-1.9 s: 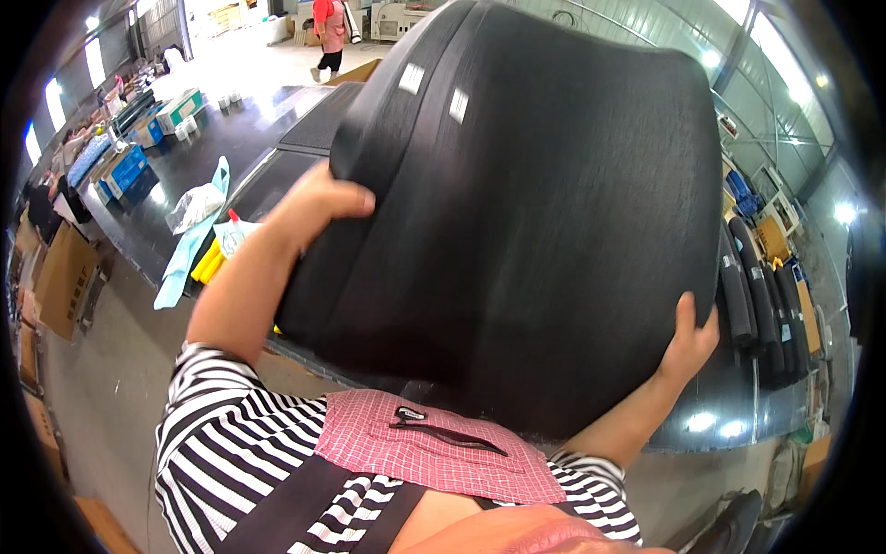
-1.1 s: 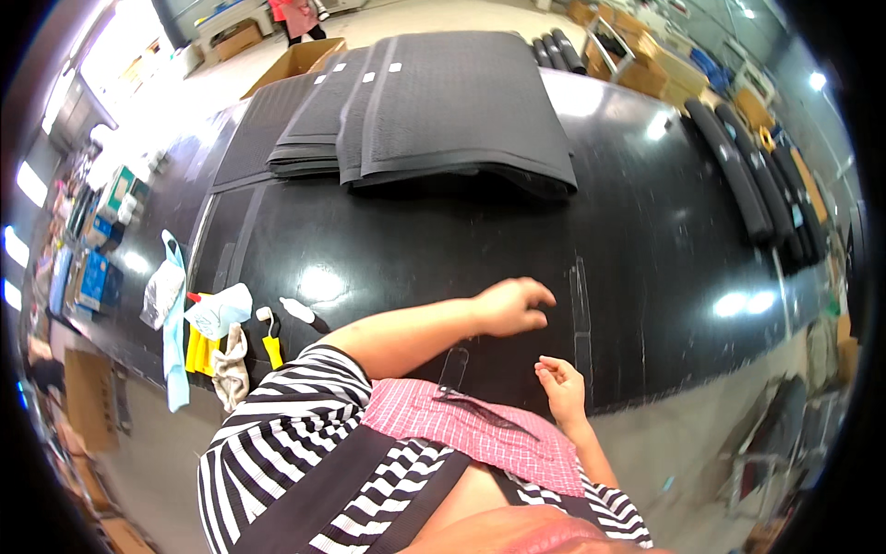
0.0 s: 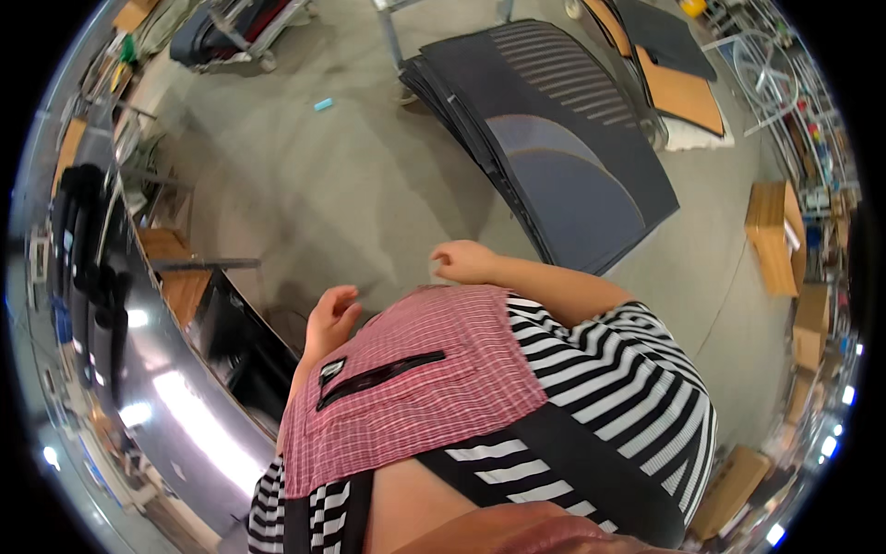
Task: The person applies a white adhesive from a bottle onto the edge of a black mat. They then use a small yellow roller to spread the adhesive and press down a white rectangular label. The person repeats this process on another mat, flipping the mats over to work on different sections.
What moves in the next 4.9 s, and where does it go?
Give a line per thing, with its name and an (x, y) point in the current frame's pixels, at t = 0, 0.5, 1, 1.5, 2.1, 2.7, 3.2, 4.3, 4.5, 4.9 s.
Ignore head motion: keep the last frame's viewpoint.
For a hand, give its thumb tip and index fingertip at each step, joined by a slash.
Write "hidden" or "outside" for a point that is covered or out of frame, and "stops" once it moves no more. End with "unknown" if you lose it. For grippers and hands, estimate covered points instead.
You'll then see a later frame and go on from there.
stack of black mesh-patterned mats: (554, 138) (554, 138) (554, 138) (527, 167) (513, 106) (504, 108) (520, 92) (506, 84) (503, 90) (499, 87)
left hand: (359, 307)/(352, 290) (403, 185)/(408, 176) (377, 164)/(386, 155) (388, 172)/(400, 165) (400, 36)/(412, 54) (408, 75)/(404, 77) (426, 82)/(422, 71) (420, 70)/(416, 59) (415, 74)/(411, 63) (413, 80)/(404, 65)
right hand: (435, 274)/(434, 260) (498, 261)/(494, 265) (538, 274)/(522, 277) (565, 310)/(558, 314) (414, 103)/(452, 94) (489, 195)/(509, 224) (506, 228)/(515, 248) (501, 190)/(520, 214) (503, 187)/(518, 210) (510, 177)/(509, 196)

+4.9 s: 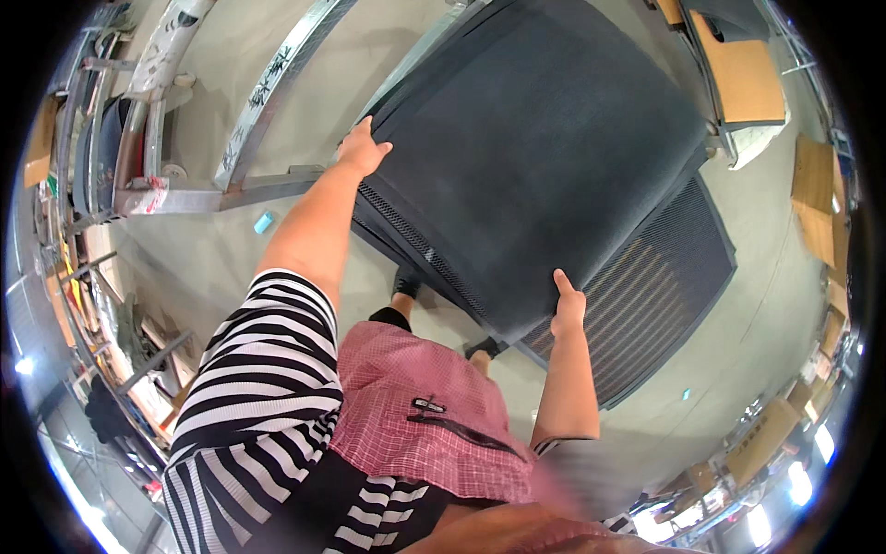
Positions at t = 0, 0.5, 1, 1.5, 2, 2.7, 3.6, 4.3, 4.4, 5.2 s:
stack of black mesh-patterned mats: (529, 155) (591, 272) (588, 275) (621, 441) outside outside outside outside stops
left hand: (386, 142)/(364, 119) (465, 287)/(453, 270) (485, 252)/(464, 235) (573, 360)/(580, 322) (661, 507)/(680, 486) outside outside outside outside unknown
right hand: (562, 271)/(560, 275) (619, 391)/(616, 388) (595, 382)/(601, 378) (645, 462)/(656, 438) outside outside outside outside outside outside

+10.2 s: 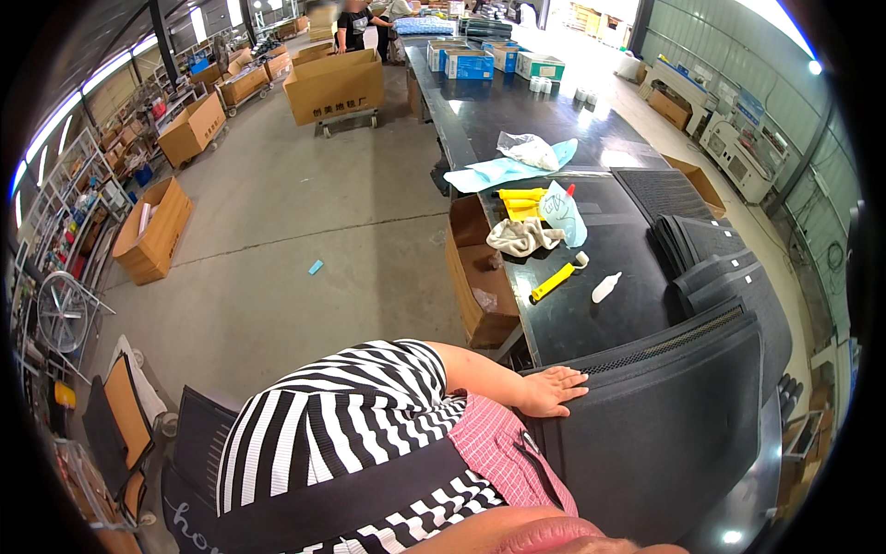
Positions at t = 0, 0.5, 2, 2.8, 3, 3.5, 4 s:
stack of black mesh-patterned mats: (659, 422) (659, 422) (659, 422) (647, 428) (639, 436) (639, 441) (641, 432)

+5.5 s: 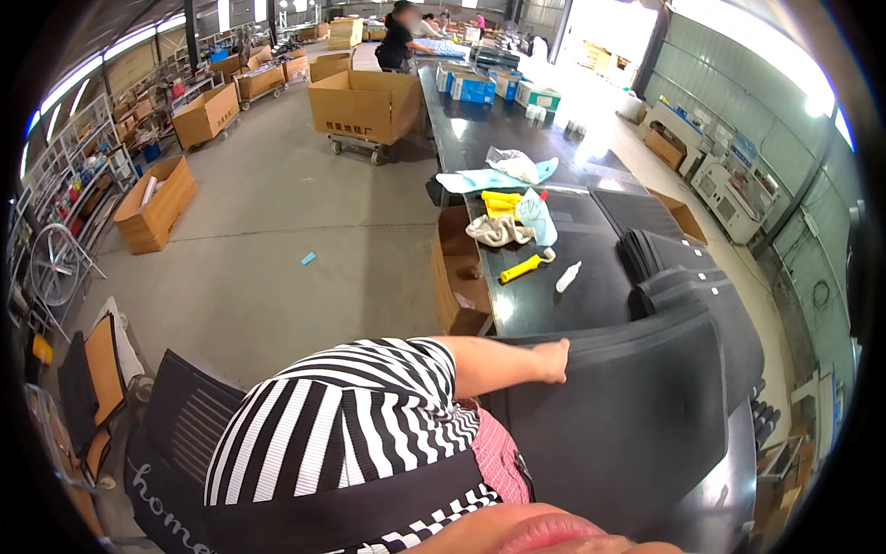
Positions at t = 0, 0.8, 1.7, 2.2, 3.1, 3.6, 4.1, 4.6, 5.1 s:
stack of black mesh-patterned mats: (623, 422) (637, 440) stops
left hand: (576, 387)/(574, 358) (581, 396)/(591, 366) stops

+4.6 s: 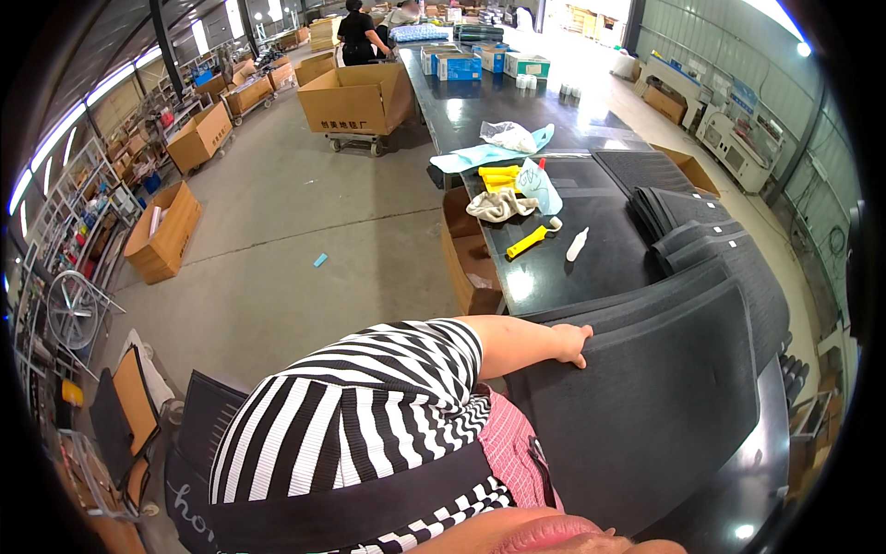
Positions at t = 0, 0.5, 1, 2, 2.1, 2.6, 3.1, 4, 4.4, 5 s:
stack of black mesh-patterned mats: (647, 395) (648, 395) (647, 397) (645, 396) (645, 396) (644, 395) (645, 397) (639, 399) (636, 410) (632, 409)

